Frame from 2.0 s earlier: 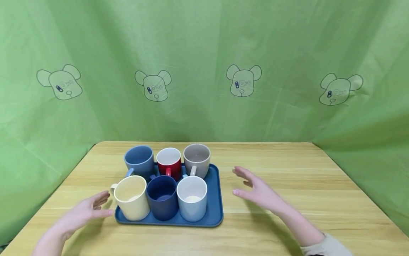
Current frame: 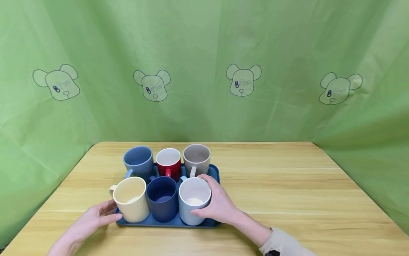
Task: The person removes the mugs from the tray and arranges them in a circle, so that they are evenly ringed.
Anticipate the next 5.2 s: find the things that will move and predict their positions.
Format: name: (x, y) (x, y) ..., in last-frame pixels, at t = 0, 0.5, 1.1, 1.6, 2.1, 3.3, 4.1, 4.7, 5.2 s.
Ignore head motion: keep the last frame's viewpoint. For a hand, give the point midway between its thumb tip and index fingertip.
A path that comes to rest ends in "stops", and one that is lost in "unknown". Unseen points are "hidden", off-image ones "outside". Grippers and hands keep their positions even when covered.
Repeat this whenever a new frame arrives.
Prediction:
light blue mug with white interior: (194, 201) (213, 196) (254, 172) (264, 164) (268, 162) (271, 162) stops
right hand: (204, 192) (224, 187) (263, 167) (274, 157) (279, 154) (286, 154) (236, 159) (196, 174) (176, 185)

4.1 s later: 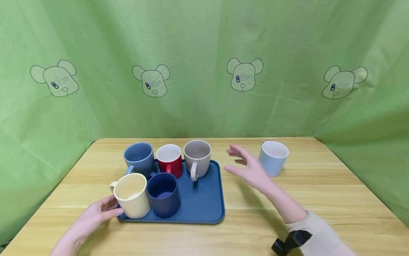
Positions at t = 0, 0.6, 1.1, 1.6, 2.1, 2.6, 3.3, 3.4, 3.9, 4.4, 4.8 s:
navy blue mug: (164, 195) (164, 195) (164, 195) (163, 195) (162, 196) (172, 196) (196, 196) (202, 195) (225, 188) (240, 176) (245, 175)
right hand: (237, 155) (196, 171) (176, 182) (173, 185) (173, 186) (180, 188) (205, 187) (211, 186) (235, 180) (251, 169) (257, 167)

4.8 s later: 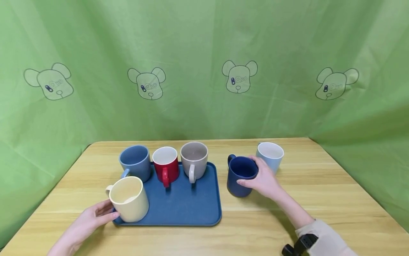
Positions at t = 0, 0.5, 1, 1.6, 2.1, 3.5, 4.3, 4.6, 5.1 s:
navy blue mug: (242, 176) (243, 173) (246, 168) stops
right hand: (253, 168) (255, 165) (260, 165) (265, 163) (268, 159) (157, 187) (139, 190) (138, 191) (146, 190)

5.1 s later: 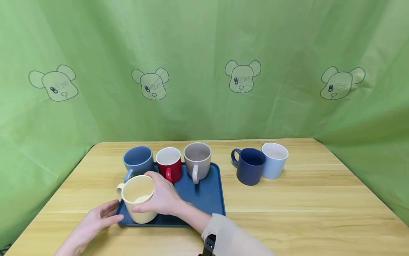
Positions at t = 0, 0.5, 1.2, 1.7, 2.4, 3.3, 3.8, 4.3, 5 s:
cream yellow mug: (140, 198) (153, 199) (184, 195) (216, 198) (280, 195) (318, 184) (309, 180) (305, 179) (298, 177)
right hand: (149, 190) (162, 190) (193, 185) (225, 187) (291, 184) (333, 175) (323, 171) (319, 172) (313, 172)

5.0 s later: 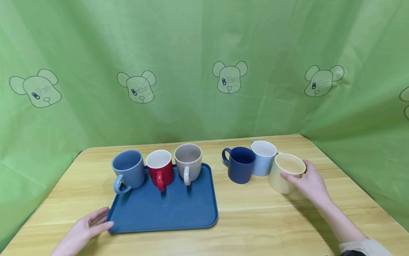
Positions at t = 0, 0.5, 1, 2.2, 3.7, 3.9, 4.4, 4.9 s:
gray mug: (189, 162) (189, 162) (189, 162) (189, 162) (188, 161) (189, 163) (202, 163) (216, 170)
right hand: (300, 167) (298, 166) (298, 166) (253, 148) (193, 176) (196, 177) (207, 175) (220, 187)

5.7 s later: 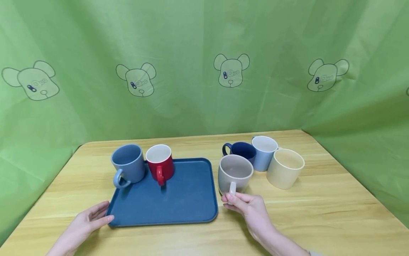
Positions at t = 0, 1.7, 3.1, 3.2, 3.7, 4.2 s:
right hand: (235, 194) (248, 191) (182, 169) (180, 171) (171, 176) (169, 174)

